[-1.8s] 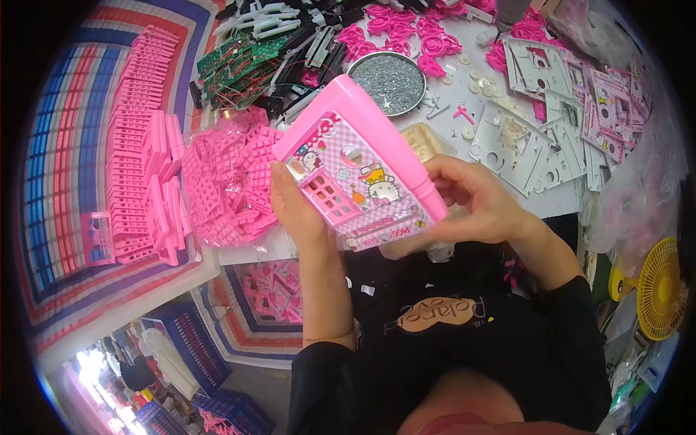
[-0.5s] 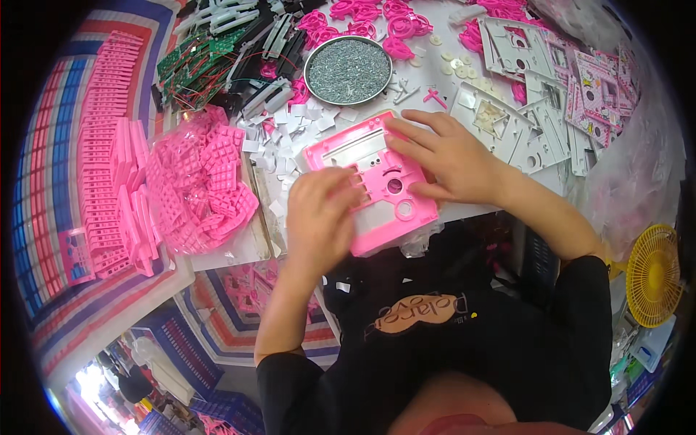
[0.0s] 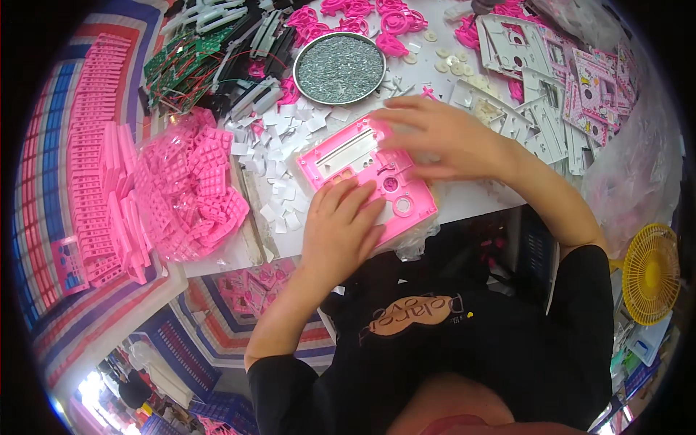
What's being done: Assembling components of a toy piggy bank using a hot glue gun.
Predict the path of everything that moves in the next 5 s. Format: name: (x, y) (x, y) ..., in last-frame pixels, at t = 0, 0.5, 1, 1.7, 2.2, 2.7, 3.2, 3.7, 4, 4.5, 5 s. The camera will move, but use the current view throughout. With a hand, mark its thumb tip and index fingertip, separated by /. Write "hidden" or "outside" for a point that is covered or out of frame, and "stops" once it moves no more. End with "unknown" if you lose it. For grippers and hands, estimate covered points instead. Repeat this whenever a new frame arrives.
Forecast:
gray electric screwdriver: outside outside hidden hidden (416, 2) (545, 146) (546, 139) (517, 143) (476, 153) (507, 62) (510, 10)
small white plastic disc: hidden (432, 149) (387, 185) (388, 187) (389, 188) (389, 188) (389, 188) (389, 187) (386, 188) (381, 190) (381, 190)
left hand: (373, 227)/(379, 203) (365, 228)/(374, 203) (370, 225)/(377, 202) (354, 145)/(351, 129) (349, 60)/(339, 66) (388, 200)/(388, 194) (395, 201)/(381, 180) (388, 220)/(385, 192) (378, 220)/(380, 202) (337, 187)/(335, 162) (231, 189)/(223, 181)
right hand: (413, 162)/(391, 137) (438, 150)/(438, 143) (395, 182)/(392, 173) (394, 179)/(391, 165) outside (456, 180)/(428, 105) (454, 183)/(437, 123) (405, 179)/(406, 133) (378, 191)/(384, 165) (430, 129)/(403, 88) (453, 31)/outside

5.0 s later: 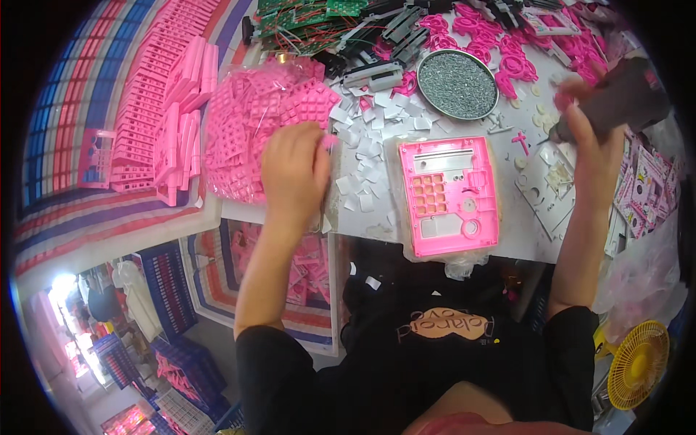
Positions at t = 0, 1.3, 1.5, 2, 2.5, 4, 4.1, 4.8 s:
gray electric screwdriver: (614, 103) (606, 62) (605, 56) stops
pink button keypad: (324, 142) (429, 196) (432, 193) hidden hidden (428, 190) stops
green and brown circuit board with wires: hidden hidden hidden hidden (230, 22) (386, 175) (385, 174) (441, 279)
left hand: (323, 146)/(319, 135) (374, 219)/(375, 207) (338, 149)/(341, 139) (278, 25)/(272, 31) (227, 11)/(229, 8) (389, 187)/(402, 155) (390, 189)/(404, 157) (413, 285)/(427, 275)
right hand: (576, 104)/(590, 72) (439, 226)/(429, 176) (428, 264)/(419, 196) (427, 264)/(417, 199) (427, 259)/(414, 201) (436, 130)/(407, 140) (435, 131)/(406, 140) (567, 257)/(566, 240)

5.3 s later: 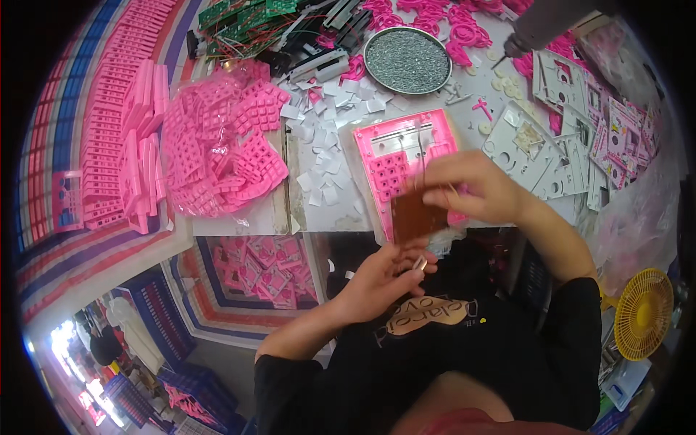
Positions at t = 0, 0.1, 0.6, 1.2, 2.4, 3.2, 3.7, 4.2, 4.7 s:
gray electric screwdriver: (549, 20) (549, 20) (549, 20) (549, 20) (549, 20) (558, 122) (530, 153) (522, 130) (563, 151)
green and brown circuit board with wires: (418, 215) (409, 197) (397, 177) (394, 167) (390, 167) (398, 173) stops
left hand: (415, 276)/(424, 238) (408, 276)/(410, 233) (398, 241)/(392, 202) (395, 231)/(394, 199) (396, 193)/(396, 176) (400, 195)/(397, 193) (401, 198)/(397, 194) (407, 204)/(399, 201) (408, 192)/(405, 187)
right hand: (429, 207)/(408, 186) (417, 186)/(397, 167) (403, 159)/(385, 136) (418, 215)/(402, 178) (422, 211)/(403, 189) (453, 153)/(444, 113) (419, 186)/(418, 155) (407, 148)/(421, 128) (461, 178)/(452, 138)

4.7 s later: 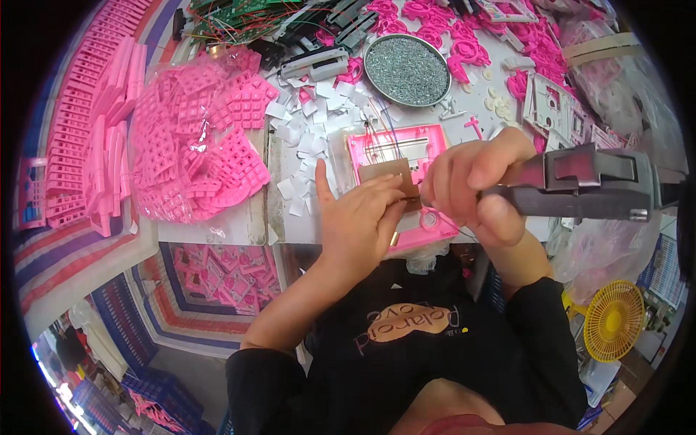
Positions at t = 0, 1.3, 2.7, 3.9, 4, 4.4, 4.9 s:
gray electric screwdriver: (571, 188) (516, 210) (507, 139) hidden hidden hidden hidden
left hand: (398, 206)/(396, 202) (401, 58)/(389, 62) (396, 256)/(394, 242) (341, 234)/(344, 226) (344, 236)/(347, 230) (387, 214)/(385, 207) (390, 221)/(385, 218)
right hand: (489, 212)/(481, 167) (407, 231)/(418, 210) (376, 176)/(390, 151) (397, 244)/(388, 236) (397, 250)/(390, 244) (404, 202)/(396, 192) (409, 214)/(401, 207)

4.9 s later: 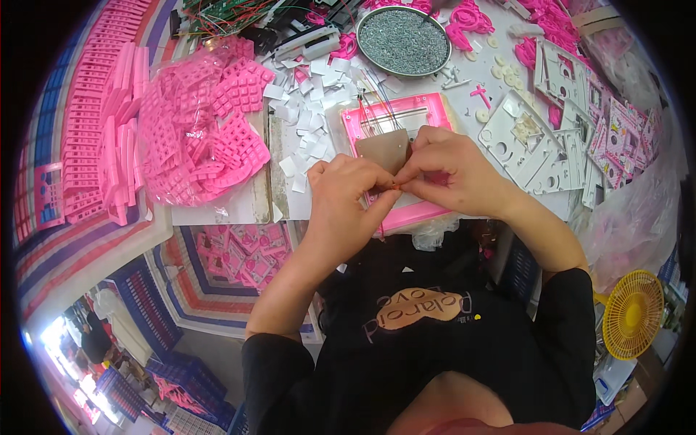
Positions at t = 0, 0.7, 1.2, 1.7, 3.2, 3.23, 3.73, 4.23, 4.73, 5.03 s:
right hand: (412, 187)/(403, 180) (412, 179)/(404, 173) (410, 182)/(407, 170) (411, 194)/(406, 183) (416, 199)/(413, 184) (416, 199)/(414, 184) (418, 201)/(417, 191) (418, 209)/(415, 197) (410, 213)/(405, 200) (417, 218)/(409, 205)

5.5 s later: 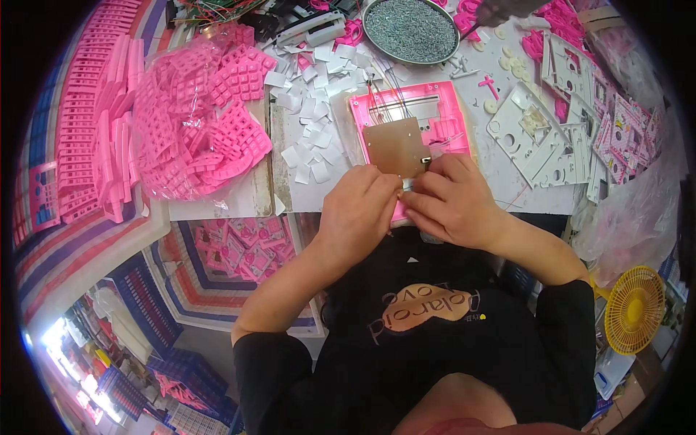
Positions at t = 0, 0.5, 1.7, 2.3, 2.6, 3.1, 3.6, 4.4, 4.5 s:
pink piggy bank front panel: (411, 150) (411, 150) (411, 150) (409, 146) (412, 148) (416, 149) (427, 153) stops
left hand: (392, 188)/(395, 184) (385, 231)/(375, 231) (407, 208)/(407, 202) (417, 217)/(424, 209) (418, 214)/(422, 208) (414, 226)/(441, 208) (414, 229)/(452, 209) (404, 128)/(413, 116) (406, 135)/(416, 123)
right hand: (414, 212)/(409, 198) (412, 207)/(403, 191) (441, 196)/(437, 157) (456, 221)/(455, 206) (457, 211)/(457, 202) (456, 212)/(452, 196) (432, 131)/(431, 115) (416, 92)/(396, 77) (406, 81)/(386, 68)

